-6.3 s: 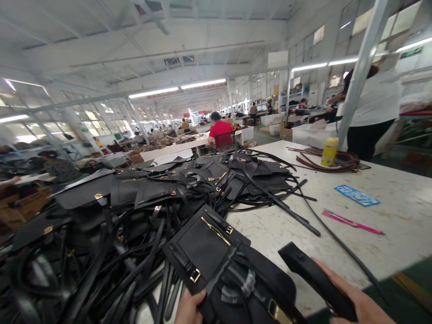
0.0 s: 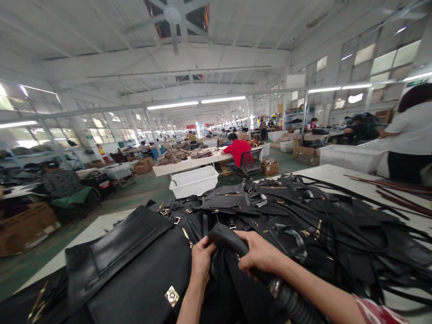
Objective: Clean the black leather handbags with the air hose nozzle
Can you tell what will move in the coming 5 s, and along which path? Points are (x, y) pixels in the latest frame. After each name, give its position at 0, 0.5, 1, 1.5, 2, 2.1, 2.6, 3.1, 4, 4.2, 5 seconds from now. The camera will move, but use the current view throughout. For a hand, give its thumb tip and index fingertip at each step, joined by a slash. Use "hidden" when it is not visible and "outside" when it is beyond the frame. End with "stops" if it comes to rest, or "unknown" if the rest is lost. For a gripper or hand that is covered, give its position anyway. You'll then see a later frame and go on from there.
black air hose nozzle: (233, 243) (233, 238) (271, 228) (282, 226) (266, 233) (261, 234) (250, 238) (251, 242) (248, 251) (248, 248) (272, 238)
black handbag with gold zipper: (219, 274) (222, 270) (224, 245) (224, 245) hidden hidden hidden hidden hidden hidden hidden
black handbag with gold zipper: (233, 202) (233, 202) (235, 200) (237, 198) (243, 210) (242, 211) (243, 212) (244, 213) (245, 215) (244, 214) (261, 258)
left hand: (220, 242)/(218, 235) (216, 239)/(216, 232) (208, 196)/(205, 197) (213, 203)/(210, 203) (228, 229)/(222, 223) (229, 231)/(223, 223) (232, 233)/(227, 223) (234, 237)/(229, 222) (230, 238)/(229, 223) (228, 229)/(228, 222) (267, 283)/(255, 270)
right hand: (243, 268)/(225, 236) (243, 264)/(226, 235) (283, 251)/(265, 220) (301, 253)/(275, 221) (282, 260)/(261, 227) (276, 261)/(256, 229) (261, 259)/(244, 230) (266, 268)/(250, 234) (265, 278)/(244, 245) (267, 278)/(248, 240) (292, 267)/(266, 231)

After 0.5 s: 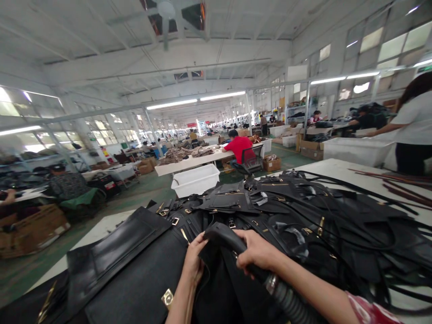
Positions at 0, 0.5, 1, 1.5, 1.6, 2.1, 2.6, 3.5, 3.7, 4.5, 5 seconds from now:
black air hose nozzle: (229, 241) (269, 230) (280, 227) (264, 235) (259, 236) (247, 240) (249, 244) (245, 253) (245, 250) (269, 241) (246, 251)
black handbag with gold zipper: (217, 274) (219, 249) (219, 249) hidden hidden hidden hidden hidden hidden hidden hidden
black handbag with gold zipper: (233, 200) (234, 200) (236, 197) (241, 211) (241, 212) (241, 212) (242, 214) (244, 215) (242, 214) (261, 259) (276, 248)
left hand: (213, 242)/(213, 234) (207, 196)/(204, 198) (212, 203)/(209, 203) (226, 231)/(220, 224) (227, 232)/(221, 224) (230, 235)/(225, 224) (232, 238)/(227, 223) (228, 239)/(228, 224) (226, 230)/(226, 223) (266, 286)/(254, 272) (248, 273)/(232, 258)
right hand: (239, 269)/(223, 237) (281, 254)/(263, 221) (299, 257)/(273, 222) (280, 263)/(259, 228) (274, 264)/(254, 230) (259, 263)/(242, 232) (264, 271)/(247, 236) (263, 283)/(241, 247) (264, 282)/(245, 242) (289, 272)/(263, 233) (259, 277)/(240, 247)

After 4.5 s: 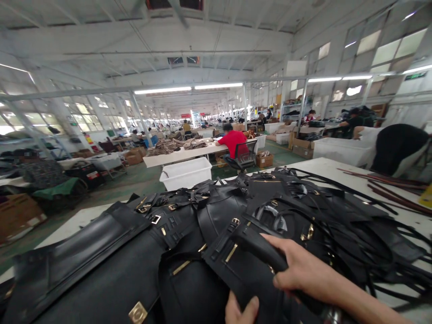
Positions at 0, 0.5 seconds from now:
black air hose nozzle: (260, 248) (233, 257)
black handbag with gold zipper: (248, 261) (265, 250)
left hand: (252, 294)/(241, 275) (234, 279)/(218, 261)
right hand: (281, 286)/(254, 238) (246, 289)/(227, 252)

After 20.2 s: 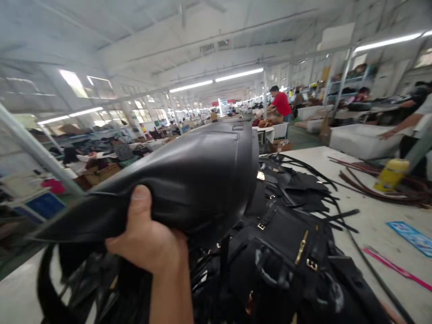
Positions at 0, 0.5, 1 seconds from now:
black handbag with clasp flap: (175, 184) (264, 223) (258, 222)
left hand: (154, 197)/(120, 199) (282, 235)/(273, 236) (250, 251)/(250, 253)

